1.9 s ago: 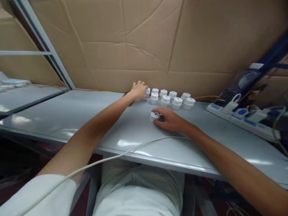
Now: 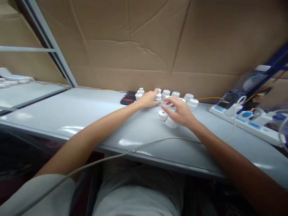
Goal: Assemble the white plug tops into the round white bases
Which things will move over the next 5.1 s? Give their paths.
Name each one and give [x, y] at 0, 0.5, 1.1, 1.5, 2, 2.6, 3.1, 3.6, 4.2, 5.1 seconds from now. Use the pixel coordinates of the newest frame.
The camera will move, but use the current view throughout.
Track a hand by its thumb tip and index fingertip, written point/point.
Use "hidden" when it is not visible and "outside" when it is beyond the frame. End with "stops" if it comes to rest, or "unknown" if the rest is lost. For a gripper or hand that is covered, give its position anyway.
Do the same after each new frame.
round white base: [158, 96] [178, 95] [177, 91] [158, 119] [163, 117] hidden hidden hidden hidden [171, 114]
round white base: [158, 90] [158, 90] [158, 90] [158, 90] [158, 90] [156, 102] [172, 110] [163, 107] [167, 113] hidden
round white base: [168, 99] [168, 99] [168, 99] [168, 99] [168, 99] [168, 99] [168, 99] [168, 99] [168, 99] [182, 99]
white plug top: [158, 100] [168, 97] [158, 81] [146, 92] [148, 92] stops
white plug top: hidden hidden [159, 95] [159, 95] [159, 95] [155, 106] [153, 100] [151, 92] [147, 98] hidden
left hand: [160, 103]/[158, 93] [171, 104]/[176, 92] [161, 72]/[156, 84] [147, 98]/[146, 90] [150, 96]/[151, 87] [156, 109]/[158, 100] [174, 118]/[168, 109] [152, 97]/[146, 90] [149, 102]/[148, 93] [184, 103]/[180, 95]

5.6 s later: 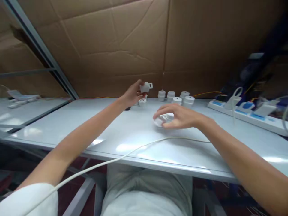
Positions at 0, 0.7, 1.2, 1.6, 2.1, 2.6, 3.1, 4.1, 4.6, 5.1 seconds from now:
round white base: [159, 121] [181, 126] stops
round white base: [177, 100] [176, 101] [179, 93] [170, 87] [160, 122] [166, 125] stops
round white base: [162, 93] [162, 93] [162, 93] [162, 93] [162, 93] [162, 93] [171, 93] [173, 111] stops
round white base: [171, 94] [171, 94] [171, 94] [171, 94] [171, 94] [171, 94] [171, 94] [171, 94] [171, 94] [182, 90]
white plug top: [146, 87] [153, 95] hidden hidden hidden hidden hidden hidden hidden hidden
white plug top: hidden hidden hidden [157, 82] [153, 95] hidden hidden [152, 102] stops
white plug top: [162, 98] [162, 98] [162, 98] [162, 98] [162, 98] [162, 98] [163, 94] [165, 83] [163, 95] hidden
white plug top: [171, 99] [171, 99] [171, 99] [171, 99] [171, 99] [171, 99] [171, 99] [171, 99] [174, 94] [179, 87]
left hand: [146, 84]/[145, 88] [153, 99]/[151, 93] [181, 99]/[178, 90] [161, 67]/[157, 85] [154, 100]/[153, 94] [161, 99]/[158, 91] [173, 100]/[176, 88] [166, 82]/[167, 82] [163, 98]/[162, 90] [181, 97]/[187, 87]
right hand: [164, 124]/[154, 120] [174, 105]/[172, 98] [176, 84]/[178, 92] [164, 94]/[166, 90] [157, 126]/[151, 123] [163, 119]/[158, 117] [172, 91]/[174, 91] [173, 110]/[166, 109] [178, 102]/[171, 102] [181, 88]/[182, 89]

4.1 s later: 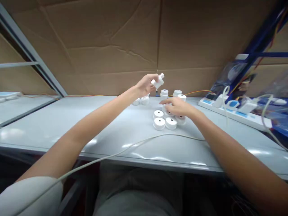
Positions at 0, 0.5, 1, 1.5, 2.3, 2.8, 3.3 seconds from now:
round white base: [164, 92] [164, 92] [176, 88] [185, 79] [169, 92] [167, 105] [166, 104]
white plug top: [158, 81] [156, 93] hidden hidden hidden [156, 92] hidden
white plug top: [164, 97] [167, 92] [172, 85] [177, 77] [157, 87] [155, 99] [155, 99]
left hand: [159, 79]/[160, 80] [157, 96]/[156, 88] [174, 95]/[179, 85] [181, 70]/[176, 78] [162, 77]/[161, 85] [157, 101]/[154, 97] [154, 102]/[157, 93]
right hand: [166, 108]/[159, 107] [171, 100]/[165, 100] [174, 86]/[175, 87] [183, 70]/[180, 83] [166, 98]/[162, 88] [166, 103]/[157, 98] [165, 104]/[161, 101]

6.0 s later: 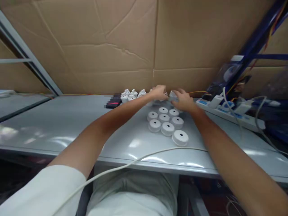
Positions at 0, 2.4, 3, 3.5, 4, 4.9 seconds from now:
round white base: [180, 137] [180, 137] [180, 137] [180, 137] [163, 135] [138, 135]
round white base: [167, 128] [167, 128] [167, 128] [167, 128] [152, 130] [129, 134]
round white base: [154, 125] [154, 125] [154, 125] [155, 128] [139, 129] [118, 132]
round white base: [173, 95] [182, 110] [188, 115] hidden hidden hidden
white plug top: hidden [166, 76] [168, 88] [169, 97] stops
left hand: [166, 98]/[165, 94] [170, 76]/[169, 73] [172, 99]/[177, 88] [176, 114]/[173, 107] [161, 129]/[161, 109] [139, 128]/[137, 117]
right hand: [172, 101]/[171, 91] [175, 106]/[172, 104] [175, 106]/[174, 105] [170, 117]/[169, 101] [151, 119]/[154, 111] [137, 120]/[140, 116]

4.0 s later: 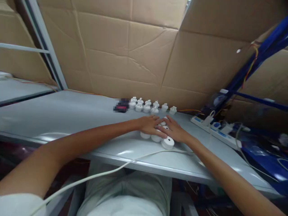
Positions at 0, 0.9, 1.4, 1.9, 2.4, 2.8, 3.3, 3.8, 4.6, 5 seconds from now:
round white base: [168, 142] [151, 139] [151, 138] [152, 132] stops
round white base: [156, 137] [139, 138] [138, 140] [137, 136] stops
round white base: [145, 134] [128, 134] [126, 134] stops
left hand: [168, 137]/[166, 119] [149, 133]/[145, 123] [149, 144]/[151, 125] [149, 131]/[147, 126] [149, 134]/[147, 127] [149, 137]/[149, 124] [148, 135]/[146, 127] [149, 133]/[146, 127] stops
right hand: [157, 127]/[158, 121] [145, 126]/[147, 123] [147, 124]/[145, 120] [151, 122]/[146, 116] [149, 125]/[153, 118] [148, 126]/[150, 116] [148, 124]/[153, 124] [148, 123]/[148, 118] [156, 119]/[158, 122] [155, 117]/[162, 118]

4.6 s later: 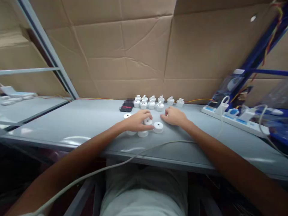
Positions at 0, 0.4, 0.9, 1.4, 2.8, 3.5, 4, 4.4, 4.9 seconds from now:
white plug top: [180, 103] [180, 103] [180, 103] [180, 101] [148, 110] [146, 110] stops
left hand: [154, 128]/[152, 122] [154, 128]/[152, 123] [155, 128]/[152, 123] [155, 128]/[152, 123] [155, 115]/[151, 107] [153, 110]/[150, 110] [152, 107]/[149, 112] [151, 108]/[149, 113] [152, 116]/[150, 110]
right hand: [162, 114]/[165, 117] [160, 112]/[168, 112] [167, 111]/[175, 111] [171, 111]/[171, 103] [155, 112]/[155, 105] [155, 119]/[157, 107] [155, 117]/[158, 110] [155, 118]/[157, 111] [153, 118]/[157, 109]

